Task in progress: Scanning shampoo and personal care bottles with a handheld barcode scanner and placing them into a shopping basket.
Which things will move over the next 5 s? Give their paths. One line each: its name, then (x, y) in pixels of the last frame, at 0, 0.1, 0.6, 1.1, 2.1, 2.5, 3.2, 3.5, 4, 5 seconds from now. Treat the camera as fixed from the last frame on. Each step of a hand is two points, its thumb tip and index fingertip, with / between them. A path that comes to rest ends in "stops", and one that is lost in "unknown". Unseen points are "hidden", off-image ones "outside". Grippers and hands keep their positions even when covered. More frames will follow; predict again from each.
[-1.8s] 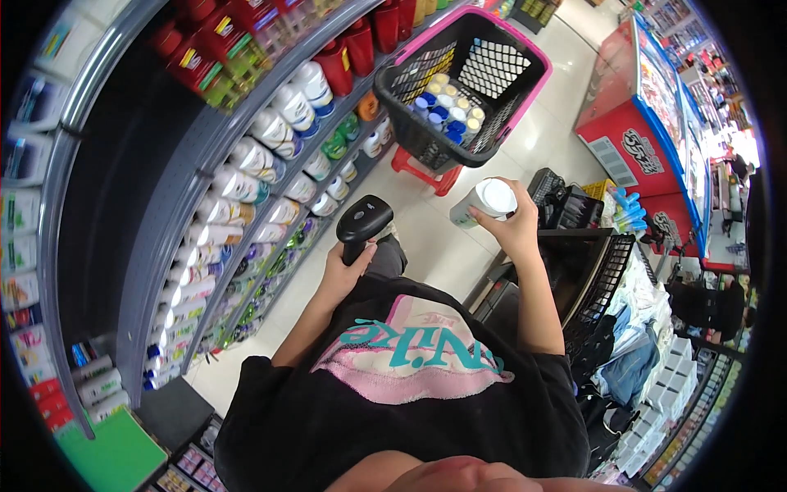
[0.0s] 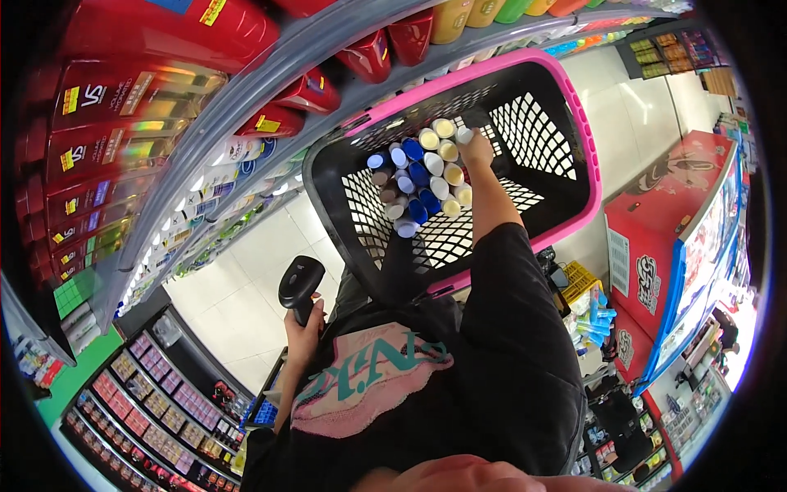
black handheld barcode scanner: (300, 284) (302, 286) (293, 299) (249, 324) (201, 364) (184, 353) (170, 353) (164, 349) (182, 339) (285, 305)
white shampoo bottle with green label: (82, 339) (82, 339) (82, 339) (82, 339) (82, 339) (84, 326) (83, 338) (114, 366) (182, 377) (397, 388)
left hand: (320, 303)/(318, 298) (322, 306)/(319, 299) (312, 317)/(311, 310) (266, 342)/(265, 333) (208, 364)/(208, 361) (188, 353)/(189, 350) (177, 358)/(178, 354) (172, 355)/(172, 351) (192, 354)/(194, 348) (291, 330)/(294, 321)
right hand: (459, 141)/(471, 132) (458, 144)/(470, 134) (473, 154)/(484, 129) (351, 213)/(347, 198) (93, 343)/(85, 338) (84, 330)/(71, 315) (89, 337)/(77, 328) (122, 357)/(122, 366) (202, 382)/(190, 383) (398, 374)/(412, 386)

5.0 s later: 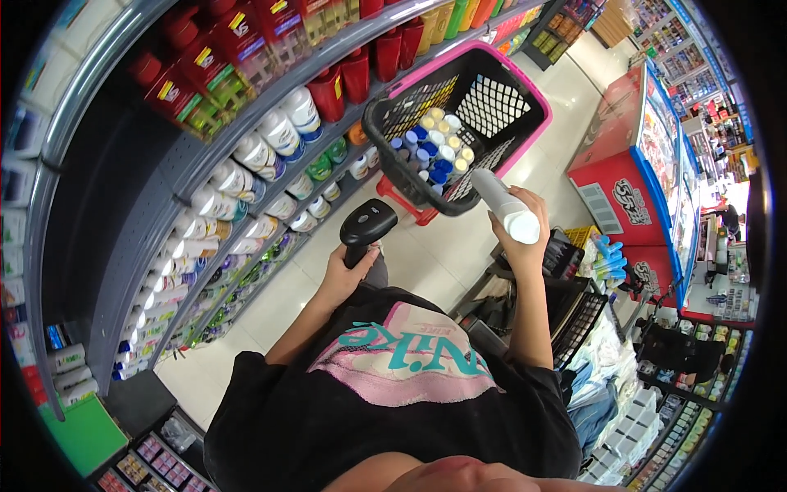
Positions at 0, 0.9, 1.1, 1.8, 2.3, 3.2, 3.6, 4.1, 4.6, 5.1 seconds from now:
black handheld barcode scanner: (365, 225) (370, 173) (382, 185) (407, 230) (404, 246) (320, 368) (296, 402) (227, 404) (194, 393) (186, 401)
white shampoo bottle with green label: (505, 207) (480, 106) (465, 106) (442, 124) (445, 119) hidden hidden hidden hidden hidden
left hand: (375, 253)/(374, 247) (390, 190)/(387, 187) (405, 198)/(400, 195) (431, 233)/(425, 235) (428, 247)/(423, 249) (344, 367)/(337, 364) (312, 395)/(309, 393) (237, 398)/(236, 396) (204, 394)/(204, 391) (195, 404)/(195, 400)
right hand: (496, 216)/(514, 192) (478, 101)/(483, 101) (462, 104)/(468, 100) (438, 126)/(443, 119) (447, 123)/(450, 116) (304, 284)/(298, 286) (244, 349)/(237, 351) (118, 366)/(115, 368) (71, 359)/(61, 347) (61, 359)/(52, 344)

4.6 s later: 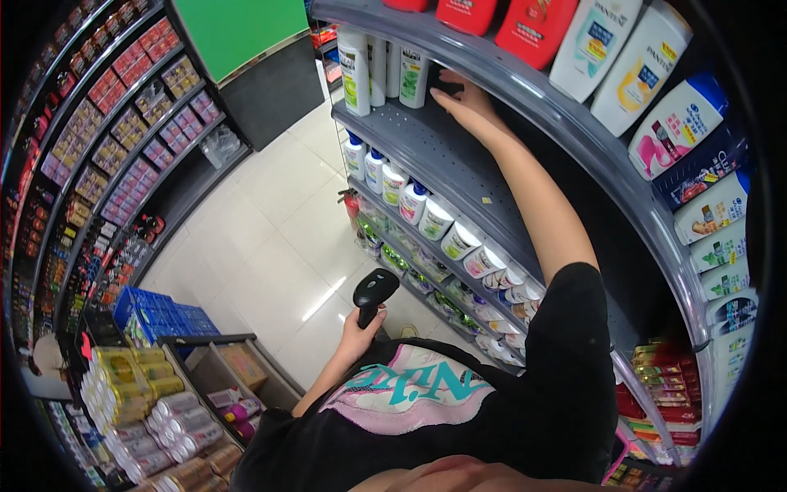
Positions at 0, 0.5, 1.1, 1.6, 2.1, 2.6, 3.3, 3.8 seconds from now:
black handheld barcode scanner: (374, 292) (348, 263) (383, 262) (468, 389) (509, 441) (554, 439) (558, 438) (533, 458)
white shampoo bottle with green label: (414, 76) (411, 75) (460, 245) (479, 446) outside outside (569, 460) (551, 448)
left hand: (382, 313)/(381, 308) (352, 284)/(353, 280) (381, 287)/(384, 283) (452, 406)/(452, 403) (492, 453)/(493, 449) (540, 450)/(540, 447) (548, 454)/(549, 450) (528, 473)/(525, 468)
right hand: (434, 91)/(443, 73) (426, 64)/(443, 49) (480, 304)/(471, 285) (469, 475)/(479, 464) outside outside (564, 462)/(575, 460) (546, 449)/(555, 450)

